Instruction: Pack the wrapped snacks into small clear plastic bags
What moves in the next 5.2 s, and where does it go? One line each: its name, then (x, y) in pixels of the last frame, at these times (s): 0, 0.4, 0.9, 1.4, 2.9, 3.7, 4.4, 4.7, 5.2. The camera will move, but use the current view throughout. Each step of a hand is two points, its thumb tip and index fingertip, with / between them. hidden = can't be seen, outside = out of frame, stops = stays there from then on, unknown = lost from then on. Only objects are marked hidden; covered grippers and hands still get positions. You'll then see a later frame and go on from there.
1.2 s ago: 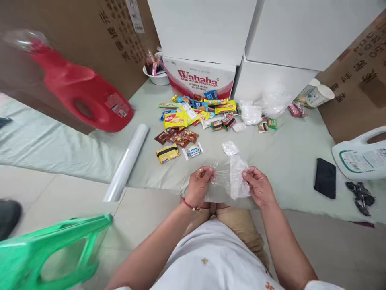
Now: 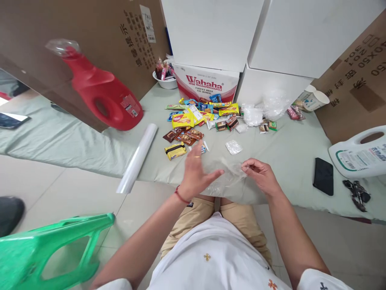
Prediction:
clear plastic wrap sheet: (228, 176) (222, 173) (230, 172) (224, 176) (230, 178) (230, 178) (244, 177) (238, 182) (245, 177)
brown and green snack packets: (221, 125) (221, 125) (221, 125) (221, 125) (203, 124) (225, 171) (228, 166) (228, 170) (228, 170)
left hand: (222, 172)/(207, 147) (211, 158)/(210, 168) (219, 168)/(211, 167) (187, 166)/(179, 164) (213, 172)/(216, 161) (210, 171)/(213, 158) (206, 159)/(211, 160) (215, 185)/(220, 185) (217, 185)/(228, 178)
right hand: (243, 169)/(242, 168) (267, 166)/(263, 166) (250, 168)/(251, 162) (260, 178)/(259, 186) (199, 128)/(203, 128) (233, 179)/(221, 161) (236, 149)/(236, 152) (243, 176)/(240, 179) (253, 197)/(246, 198)

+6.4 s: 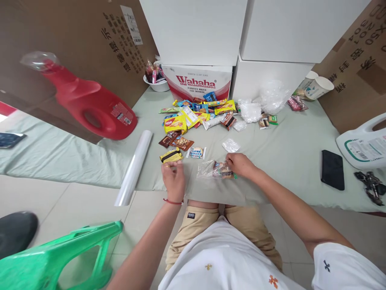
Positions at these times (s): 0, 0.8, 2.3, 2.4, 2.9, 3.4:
clear plastic wrap sheet: (211, 171) (216, 167) (240, 170) (238, 171) (223, 168) (226, 167)
left hand: (181, 163)/(183, 163) (199, 154)/(199, 155) (223, 172)/(227, 167) (223, 172)/(227, 168) (222, 171)/(219, 168) (205, 171)/(204, 165)
right hand: (229, 160)/(227, 163) (229, 161)/(227, 163) (252, 154)/(250, 154) (245, 161)/(249, 158) (226, 164)/(227, 167) (216, 184)/(213, 170)

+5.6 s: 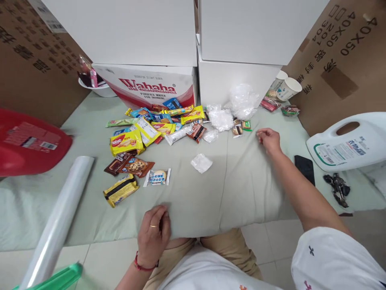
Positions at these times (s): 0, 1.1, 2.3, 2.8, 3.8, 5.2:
clear plastic wrap sheet: (201, 163) (190, 206) (196, 210) (191, 213) (181, 209) (200, 196)
left hand: (167, 213)/(169, 211) (189, 214)/(189, 221) (184, 231)/(181, 231) (171, 231)/(169, 229) (177, 233)/(174, 229) (159, 212)/(153, 205)

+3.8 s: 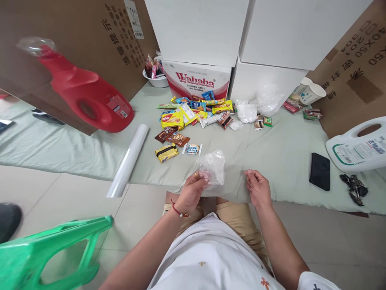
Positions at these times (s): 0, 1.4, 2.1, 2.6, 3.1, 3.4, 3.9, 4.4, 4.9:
clear plastic wrap sheet: (212, 168) (227, 163) (216, 168) (213, 173) (225, 169) (226, 164) (214, 170) (224, 166) (224, 166)
pile of folded clear plastic: (256, 107) (256, 107) (256, 107) (256, 107) (256, 107) (256, 107) (256, 107) (256, 107) (257, 93)
left hand: (212, 180)/(208, 179) (198, 165)/(191, 163) (223, 176)/(221, 180) (177, 187)/(173, 183) (211, 155)/(210, 164) (219, 159)/(217, 168) (178, 160)/(174, 159) (205, 162)/(209, 152) (204, 163)/(209, 152)
right hand: (248, 170)/(246, 174) (259, 170)/(260, 172) (236, 180)/(240, 164) (243, 174)/(241, 175) (258, 182)/(257, 179) (237, 171)/(243, 152) (240, 155)/(242, 159) (258, 148)/(257, 153) (250, 103)/(249, 103)

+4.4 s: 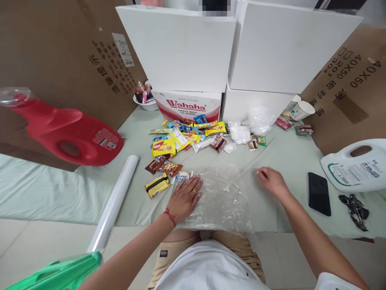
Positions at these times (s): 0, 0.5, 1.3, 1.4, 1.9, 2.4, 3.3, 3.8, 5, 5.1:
green cracker packet: hidden hidden hidden hidden hidden hidden hidden (243, 140) (211, 197) (211, 197)
brown and white snack packet: (253, 144) (253, 144) (248, 142) (250, 149) (226, 160) (233, 168) stops
pile of folded clear plastic: (249, 127) (248, 119) (247, 122) (247, 122) (247, 122) (251, 133) (259, 131) (259, 135) stops
left hand: (200, 193)/(204, 181) (198, 194)/(203, 181) (198, 194)/(204, 181) (198, 194)/(203, 181) (198, 194)/(204, 181) (197, 194)/(203, 181) (198, 194)/(203, 182) (205, 200)/(202, 178) (198, 191)/(200, 176) (198, 192)/(199, 176)
right hand: (254, 173)/(253, 177) (242, 125)/(242, 124) (243, 142)/(248, 135) (246, 150)/(250, 141) (225, 161)/(222, 153) (245, 143)/(243, 139) (247, 139)/(244, 134) (244, 145)/(245, 137) (231, 162)/(222, 164) (233, 162)/(226, 160)

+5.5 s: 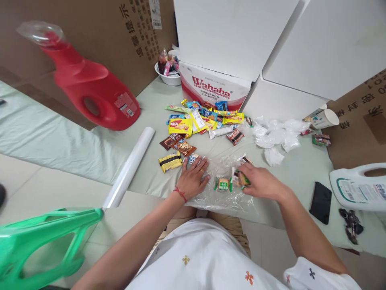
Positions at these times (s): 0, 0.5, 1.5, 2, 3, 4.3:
clear plastic wrap sheet: (226, 192) (226, 192) (223, 196) (217, 193) (224, 183) (204, 183)
green cracker packet: (223, 184) (223, 184) (225, 186) (223, 186) hidden (214, 185)
green snack packet: (244, 177) (221, 184) hidden hidden hidden hidden
left hand: (208, 176)/(211, 163) (201, 172)/(207, 161) (209, 202)/(222, 191) (212, 193)/(223, 191) (214, 189)/(225, 183) (200, 182)/(202, 173)
right hand: (245, 185)/(237, 171) (222, 195)/(218, 172) (244, 201)/(234, 195) (236, 186)/(231, 187) (227, 176)/(228, 180) (215, 182)/(214, 178)

